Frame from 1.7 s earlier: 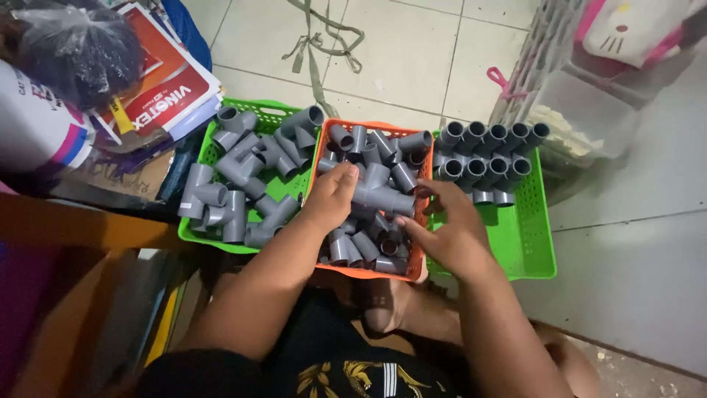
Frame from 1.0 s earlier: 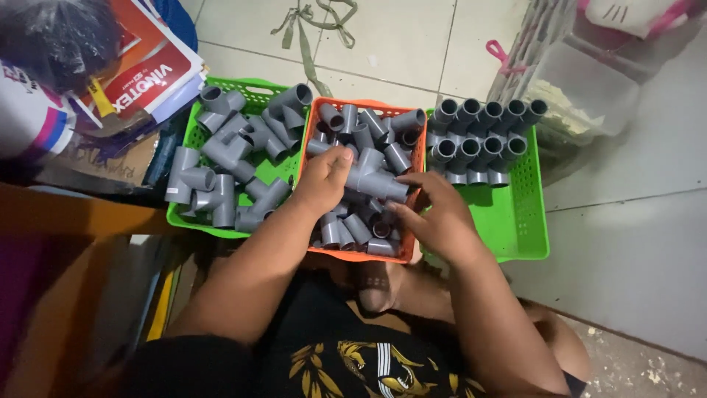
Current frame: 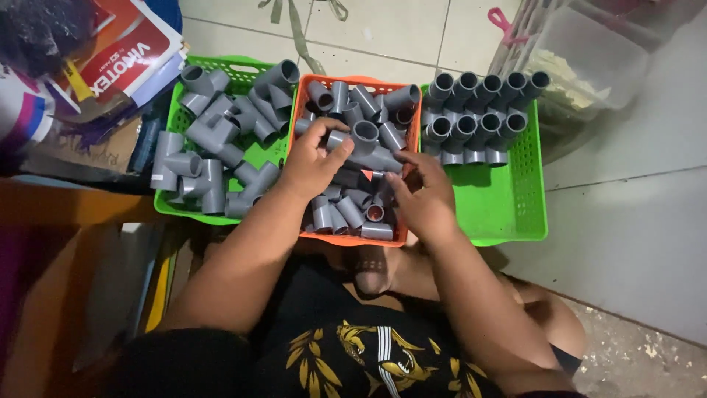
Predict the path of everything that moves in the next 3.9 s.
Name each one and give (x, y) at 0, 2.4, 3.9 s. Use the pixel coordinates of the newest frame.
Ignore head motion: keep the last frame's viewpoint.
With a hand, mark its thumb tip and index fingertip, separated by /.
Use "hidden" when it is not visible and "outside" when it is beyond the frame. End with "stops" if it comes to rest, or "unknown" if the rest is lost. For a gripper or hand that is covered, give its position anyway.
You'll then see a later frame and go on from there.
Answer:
left hand: (349, 138)/(346, 129) (360, 167)/(357, 138) (369, 172)/(364, 143)
right hand: (391, 175)/(397, 152) (385, 286)/(383, 259) (394, 154)/(395, 138)

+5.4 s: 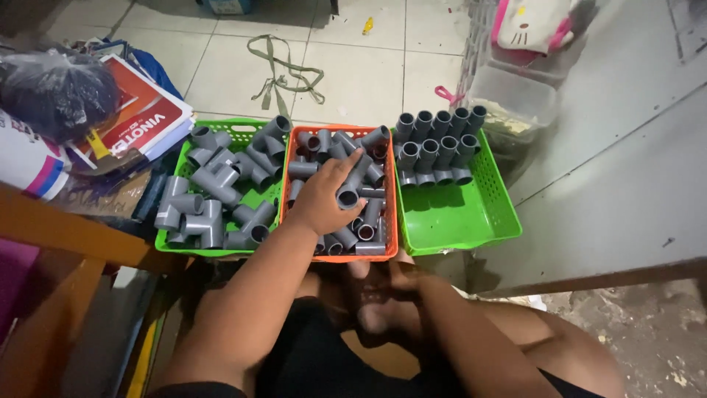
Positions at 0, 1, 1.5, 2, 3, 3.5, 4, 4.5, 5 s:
gray PVC tee pipe fitting: (351, 185) (354, 187) (353, 186) (347, 182) (318, 183) (338, 172) stops
left hand: (360, 204)/(358, 149) (364, 206)/(361, 153) (362, 208)/(359, 153) (357, 201)/(357, 154) (323, 192)/(319, 162) (228, 282)/(223, 279) (200, 324)/(205, 341) (237, 240)/(227, 234) (323, 190)/(321, 168)
right hand: (361, 291)/(373, 264) (413, 316)/(431, 291) (488, 363)/(493, 326) (584, 355)/(582, 329) (339, 175)/(339, 164) (359, 169)/(361, 158) (358, 169)/(360, 157) (358, 167)/(362, 154) (360, 167)/(363, 152)

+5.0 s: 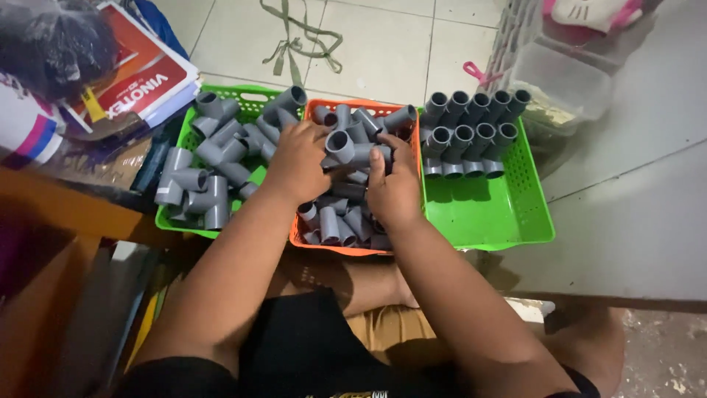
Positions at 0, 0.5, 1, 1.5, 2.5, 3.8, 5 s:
gray PVC tee pipe fitting: (353, 153) (336, 144) (337, 151) stops
left hand: (334, 172)/(333, 148) (325, 155)/(320, 140) (315, 145)/(320, 142) (317, 149)/(322, 142) (323, 153)/(323, 142) (323, 154)/(319, 135) (324, 153)/(326, 139)
right hand: (377, 151)/(382, 134) (368, 156)/(374, 127) (364, 158)/(366, 150) (365, 156)/(365, 158) (364, 161)/(373, 141) (375, 152)/(370, 170) (373, 155)/(372, 162)

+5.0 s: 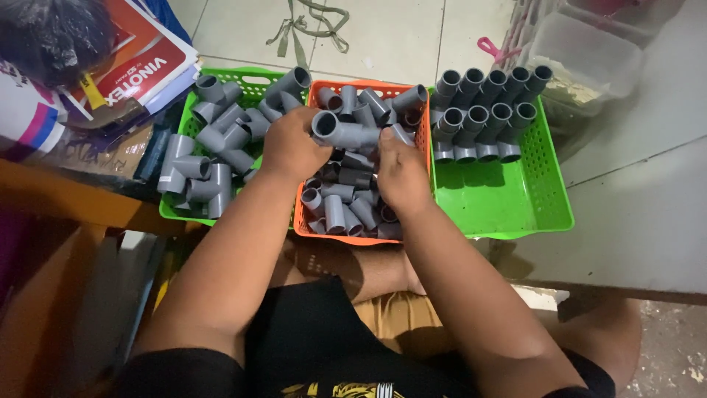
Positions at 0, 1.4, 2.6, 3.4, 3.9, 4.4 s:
right hand: (379, 140)/(379, 147) (371, 144)/(380, 126) (368, 144)/(374, 127) (372, 142)/(380, 121) (376, 137)/(378, 129) (373, 135)/(374, 143)

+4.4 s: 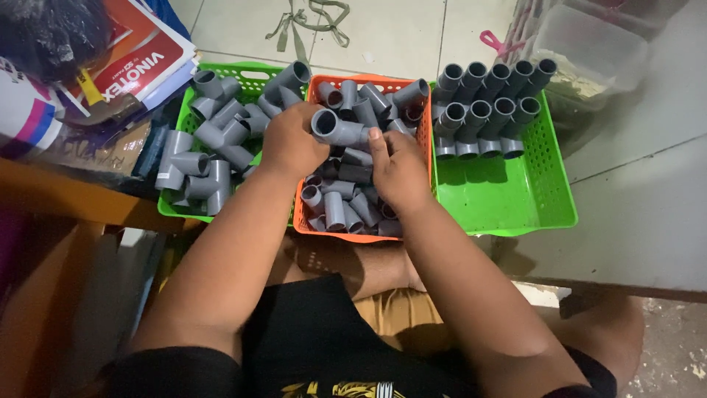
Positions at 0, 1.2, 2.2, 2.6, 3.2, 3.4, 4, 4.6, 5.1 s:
left hand: (327, 136)/(328, 118) (327, 136)/(326, 116) (327, 134)/(328, 119) (327, 138)/(325, 123) (324, 141)/(332, 117) (329, 145)/(332, 121) (331, 140)/(328, 117) (325, 141)/(324, 124) (335, 148)/(335, 122)
right hand: (372, 131)/(374, 138) (373, 135)/(383, 124) (373, 134)/(379, 126) (370, 138)/(379, 120) (368, 145)/(372, 125) (381, 131)/(386, 152) (373, 140)/(391, 107) (378, 136)/(389, 110) (382, 130)/(380, 119)

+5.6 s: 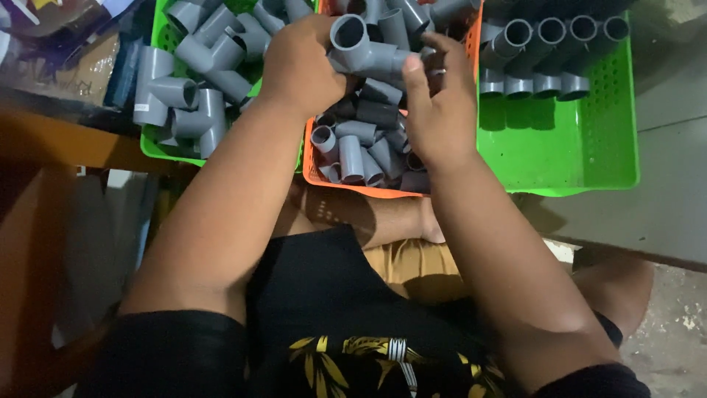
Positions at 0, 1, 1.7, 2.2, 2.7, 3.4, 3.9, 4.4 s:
gray PVC tee pipe fitting: (371, 55) (369, 60) (374, 60) (376, 61) (385, 72) (384, 91) (396, 108) (397, 116)
left hand: (353, 75)/(351, 42) (349, 73)/(352, 43) (354, 77)/(353, 58) (350, 79)/(351, 63) (392, 104)/(366, 82) (390, 115)/(380, 67) (395, 122)/(395, 84) (398, 139)/(396, 84)
right hand: (415, 63)/(423, 36) (404, 77)/(418, 31) (424, 56)/(427, 34) (411, 67)/(417, 37) (429, 67)/(432, 28) (429, 69)/(426, 70) (434, 83)/(428, 73) (440, 82)/(431, 70)

